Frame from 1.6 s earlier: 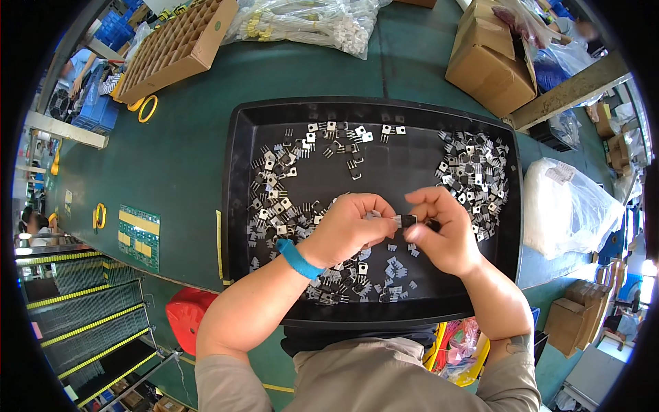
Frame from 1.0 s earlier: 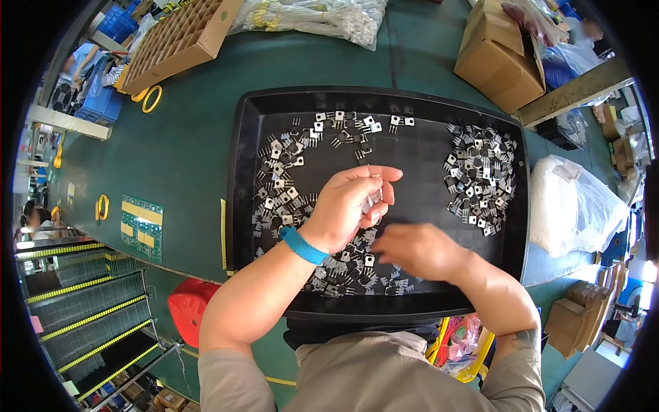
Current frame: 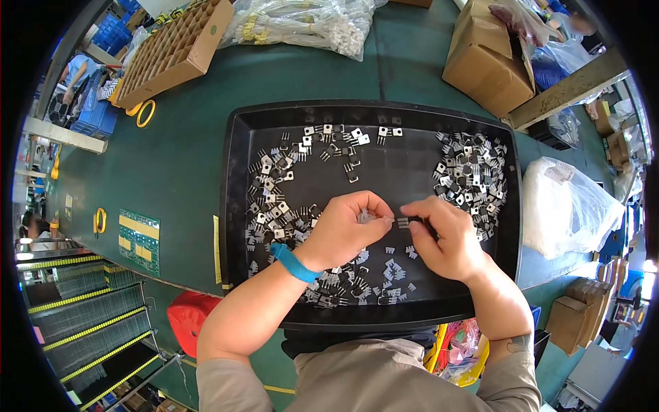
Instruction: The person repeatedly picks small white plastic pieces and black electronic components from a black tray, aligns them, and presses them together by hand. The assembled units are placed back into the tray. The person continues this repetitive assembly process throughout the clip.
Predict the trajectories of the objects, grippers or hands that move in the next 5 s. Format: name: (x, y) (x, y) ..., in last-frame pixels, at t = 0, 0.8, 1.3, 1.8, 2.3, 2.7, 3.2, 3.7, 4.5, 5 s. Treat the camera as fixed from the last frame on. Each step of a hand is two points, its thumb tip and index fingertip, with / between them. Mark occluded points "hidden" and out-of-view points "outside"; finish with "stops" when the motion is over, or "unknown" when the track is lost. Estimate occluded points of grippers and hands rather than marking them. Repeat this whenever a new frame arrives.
black three-pin transistor: hidden hidden hidden hidden (408, 214) (404, 218) (403, 221) (400, 226) hidden hidden
handful of small white plastic pieces: (366, 216) (356, 221) (350, 224) (363, 203) (371, 211) (373, 216) (372, 217) (373, 217) (349, 214) (360, 192)
left hand: (390, 223)/(388, 221) (384, 220)/(386, 220) (366, 209)/(375, 207) (380, 210)/(385, 197) (388, 219)/(398, 210) (390, 225)/(400, 213) (391, 228)/(400, 214) (392, 228)/(401, 215) (363, 199)/(373, 193) (375, 191)/(379, 184)
right hand: (417, 225)/(407, 214) (410, 222)/(412, 208) (395, 239)/(392, 229) (377, 280)/(373, 273) (417, 220)/(414, 208) (416, 222)/(410, 211) (417, 224)/(409, 213) (412, 228)/(404, 218) (388, 232)/(387, 225) (354, 277)/(357, 272)

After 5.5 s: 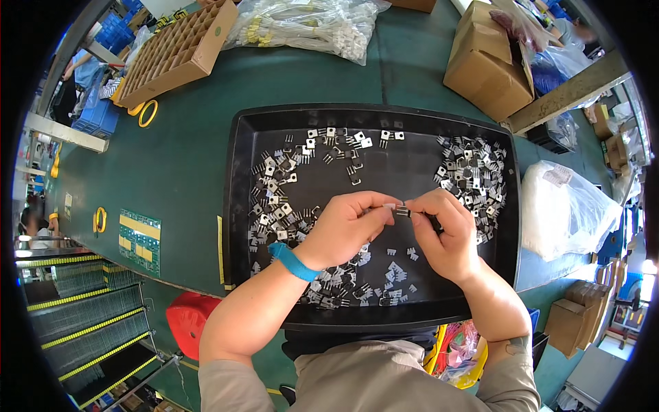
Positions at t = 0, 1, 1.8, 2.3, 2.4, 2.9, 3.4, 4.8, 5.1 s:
handful of small white plastic pieces: (366, 202) (368, 218) (355, 193) (356, 196) (358, 197) (368, 212) (363, 208) (317, 177) (328, 184)
left hand: (388, 214)/(397, 209) (391, 225)/(391, 225) (373, 196)/(376, 186) (379, 200)/(382, 191) (381, 204)/(382, 195) (391, 223)/(392, 215) (385, 215)/(388, 213) (316, 158)/(325, 147) (328, 163)/(341, 154)
right hand: (417, 216)/(415, 206) (410, 219)/(408, 212) (362, 259)/(355, 250) (364, 260)/(374, 248) (369, 262)/(379, 248) (414, 218)/(407, 205) (411, 221)/(403, 208) (340, 176)/(337, 153) (368, 240)/(363, 225)

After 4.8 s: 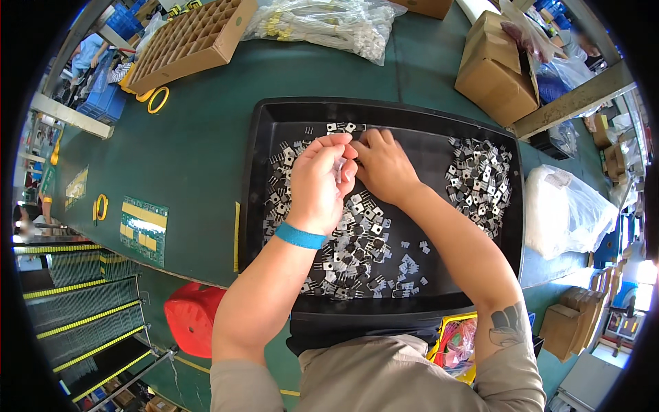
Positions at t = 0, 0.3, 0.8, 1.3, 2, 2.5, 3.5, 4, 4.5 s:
black three-pin transistor: hidden hidden (433, 202) (424, 210) (419, 214) (424, 217) hidden hidden hidden
handful of small white plastic pieces: (339, 168) (349, 175) hidden hidden hidden hidden hidden (385, 210) (388, 213)
left hand: (339, 149)/(348, 139) (351, 155)/(363, 147) (398, 195)/(406, 189) (401, 202)/(411, 205) (403, 206)/(413, 211) (406, 211)/(406, 214) (398, 190)/(404, 184) (408, 214)/(408, 210) (412, 221)/(412, 218)
right hand: (355, 170)/(354, 148) (382, 233)/(378, 217) (434, 206)/(432, 190) (424, 219)/(430, 204) (418, 222)/(424, 209) (425, 225)/(429, 210) (402, 242)/(402, 234) (427, 214)/(438, 203) (420, 222)/(432, 207)

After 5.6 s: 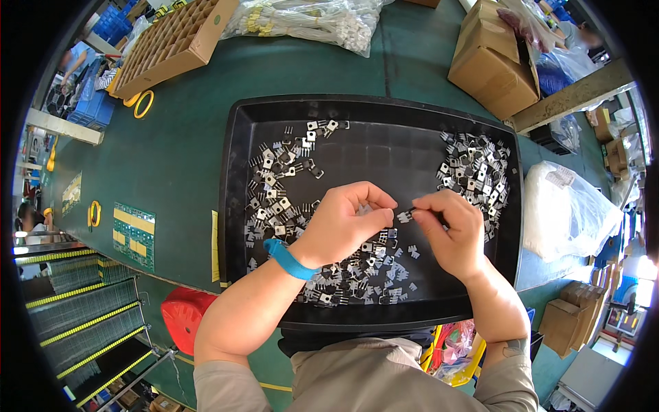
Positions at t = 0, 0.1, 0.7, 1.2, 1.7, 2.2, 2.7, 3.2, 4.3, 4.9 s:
black three-pin transistor: hidden hidden hidden hidden hidden (422, 202) (415, 212) (408, 229) (410, 218) hidden
handful of small white plastic pieces: (364, 209) (367, 213) (364, 209) (362, 205) (358, 201) (375, 202) (379, 208) (379, 206) (376, 206) hidden
left hand: (391, 220)/(392, 214) (393, 221)/(393, 218) (393, 223)/(391, 226) (363, 207)/(375, 187) (360, 200)/(375, 181) (387, 206)/(394, 198) (387, 204)/(403, 200) (390, 213)/(399, 210) (388, 216)/(393, 220) (387, 212)/(388, 222)
right hand: (416, 215)/(418, 206) (417, 214)/(420, 205) (411, 209)/(408, 207) (404, 207)/(399, 209) (393, 241)/(401, 234) (427, 211)/(424, 201) (421, 221)/(419, 207) (419, 231)/(409, 217) (419, 227)/(415, 215) (407, 211)/(399, 218)

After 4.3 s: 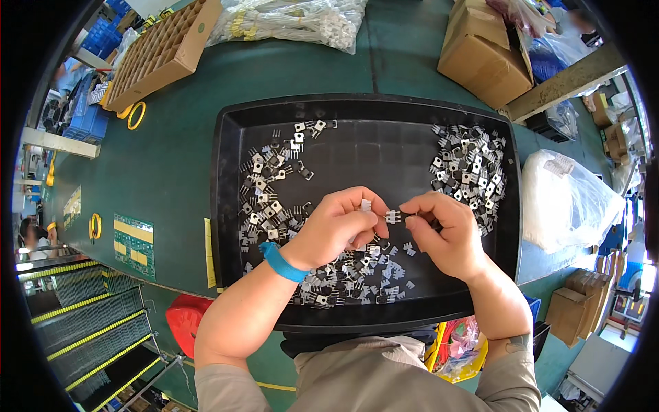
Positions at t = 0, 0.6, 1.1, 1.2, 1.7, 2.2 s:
black three-pin transistor: hidden hidden hidden hidden (405, 209) (394, 214)
left hand: (378, 215)/(384, 219) (378, 211)/(380, 220) (368, 191)/(388, 187) (370, 191)/(387, 188) (372, 195)/(385, 200) (379, 205)/(393, 210)
right hand: (411, 224)/(406, 213) (399, 208)/(391, 217) (392, 232)/(396, 220) (394, 233)/(398, 221) (411, 215)/(415, 207) (402, 221)/(404, 212)

